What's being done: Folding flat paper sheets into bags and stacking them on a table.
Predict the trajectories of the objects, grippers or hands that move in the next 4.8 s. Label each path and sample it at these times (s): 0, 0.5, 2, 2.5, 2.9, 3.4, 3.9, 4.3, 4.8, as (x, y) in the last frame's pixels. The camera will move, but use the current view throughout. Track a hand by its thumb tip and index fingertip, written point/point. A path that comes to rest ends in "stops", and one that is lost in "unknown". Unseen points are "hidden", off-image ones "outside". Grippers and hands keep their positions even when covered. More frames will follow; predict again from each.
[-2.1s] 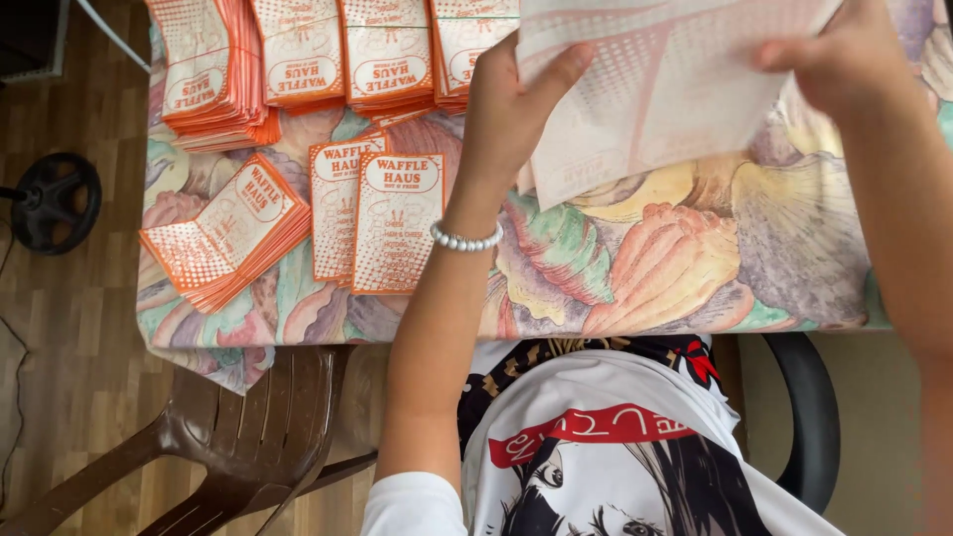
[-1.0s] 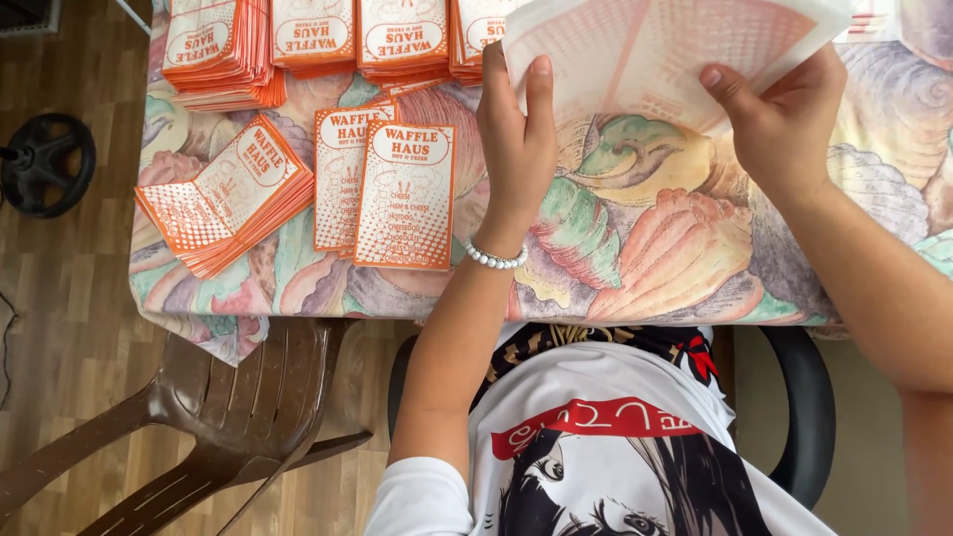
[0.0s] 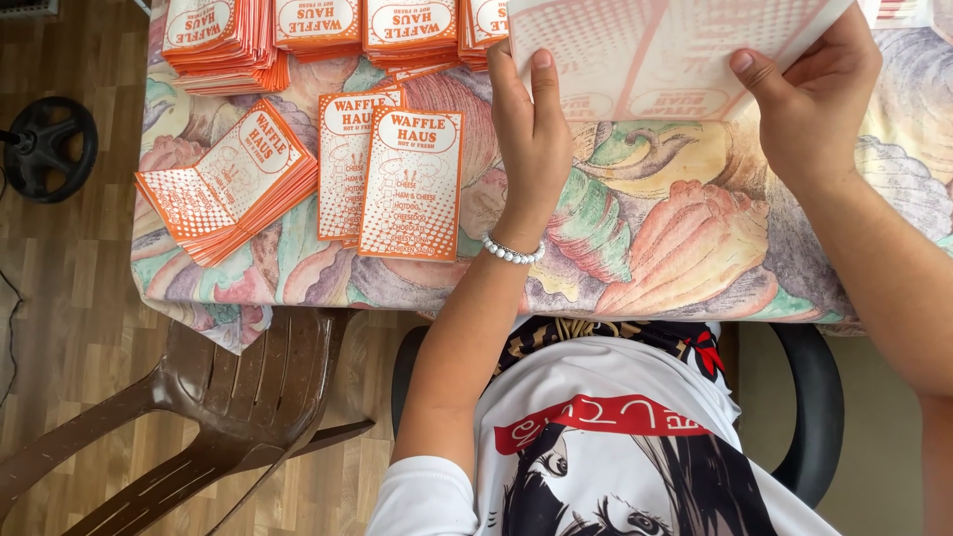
white Waffle Haus paper sheet: (663, 37) (657, 40) (657, 43) (660, 157) (653, 218) stops
left hand: (537, 56)/(538, 47) (529, 60)/(535, 66) (530, 67)/(540, 100) (539, 147)/(541, 174) (549, 141)/(558, 115) (536, 140)/(553, 149) (539, 142)/(551, 149) (555, 155)/(559, 167) (549, 155)/(543, 180)
right hand: (732, 49)/(777, 23) (736, 47)/(787, 9) (720, 46)/outside (737, 35)/(718, 53) (647, 128)/(645, 129) (644, 128)/(639, 125) (668, 129)/(647, 133) (674, 144)/(638, 140) (669, 143)/(612, 145)

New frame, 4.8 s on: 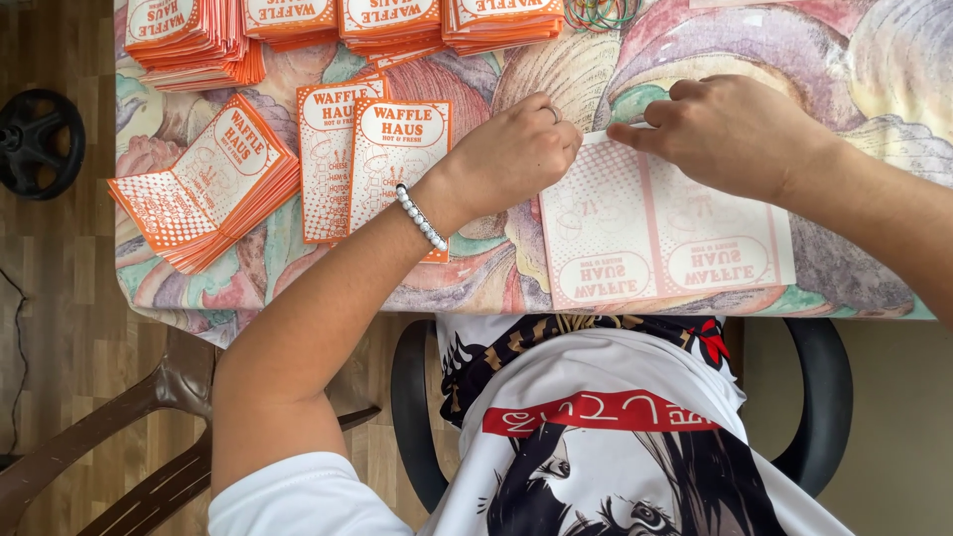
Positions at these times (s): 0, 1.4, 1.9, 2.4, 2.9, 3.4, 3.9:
left hand: (547, 142)/(541, 169) (573, 180)/(608, 121) (573, 171)/(610, 129) (614, 152)/(629, 136) (629, 167)/(658, 115) (632, 171)/(673, 120) (646, 169)/(682, 114)
right hand: (678, 125)/(616, 129) (719, 124)/(684, 123) (730, 129)/(695, 118) (764, 106)/(732, 117) (765, 113)/(761, 130) (771, 119)/(714, 108) (731, 115)/(761, 137)

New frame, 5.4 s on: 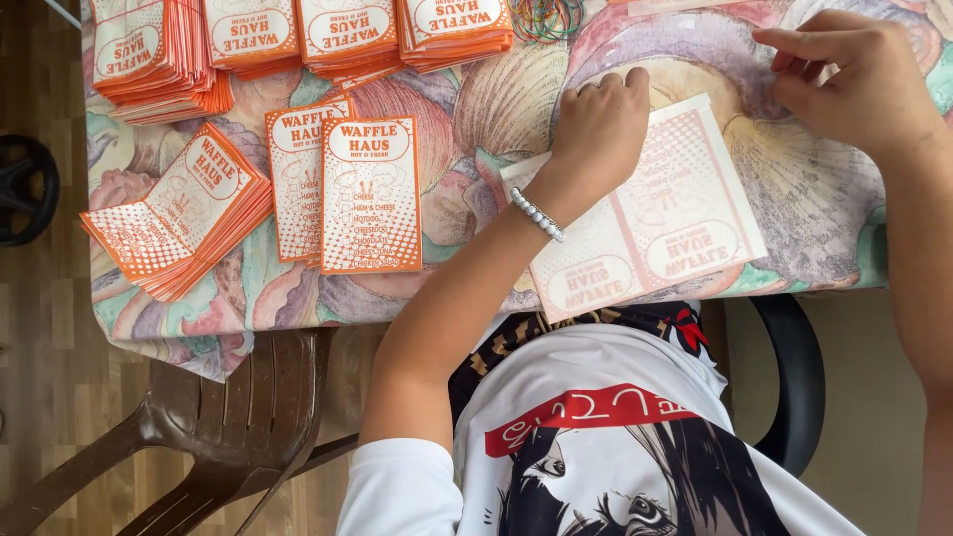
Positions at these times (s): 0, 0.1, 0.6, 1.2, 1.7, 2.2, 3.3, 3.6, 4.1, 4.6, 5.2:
white Waffle Haus paper sheet: (633, 210) (630, 210) (632, 69) (622, 221) (591, 227) stops
left hand: (613, 118)/(633, 100) (605, 123)/(628, 114) (502, 106)/(509, 80) (521, 190)/(528, 221) (484, 197)/(480, 170) (490, 206)/(494, 171) (502, 202)/(490, 162) (503, 205)/(492, 160) (500, 206)/(490, 159) (492, 197)/(481, 154) (521, 220)/(512, 164)
right hand: (788, 73)/(760, 43) (796, 51)/(779, 26) (662, 60)/(708, 5) (580, 95)/(592, 18) (499, 141)/(500, 139) (500, 151)/(497, 154) (529, 162)/(529, 163) (537, 162)/(528, 162) (549, 154)/(554, 166) (543, 154)/(535, 162) (557, 152)/(556, 155)

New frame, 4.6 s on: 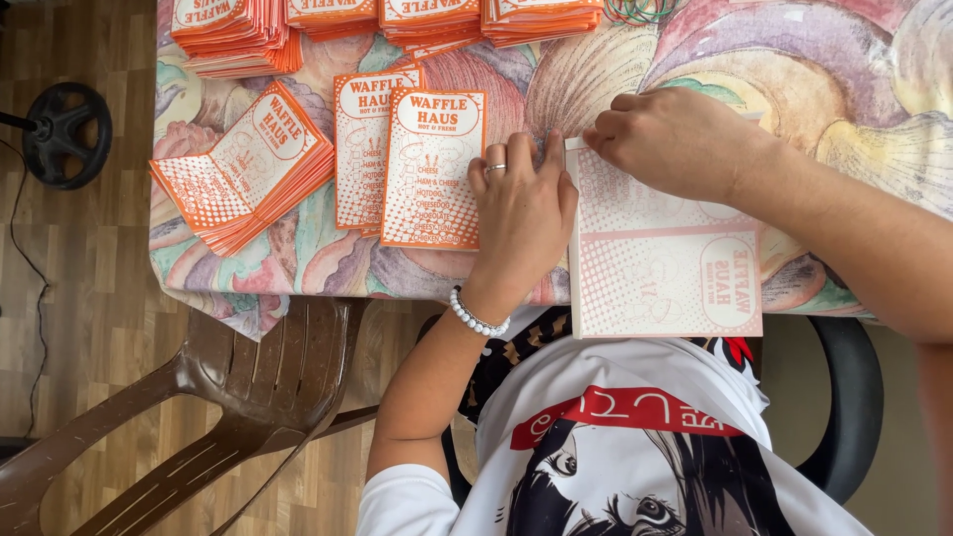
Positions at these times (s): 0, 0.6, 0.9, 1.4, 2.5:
left hand: (566, 180)/(559, 134) (590, 207)/(589, 147) (583, 196)/(587, 141) (579, 183)/(604, 148) (607, 173)/(623, 143)
right hand: (621, 140)/(611, 148) (638, 139)/(636, 142) (635, 142)/(645, 152) (676, 137)/(667, 137) (706, 137)/(680, 126)

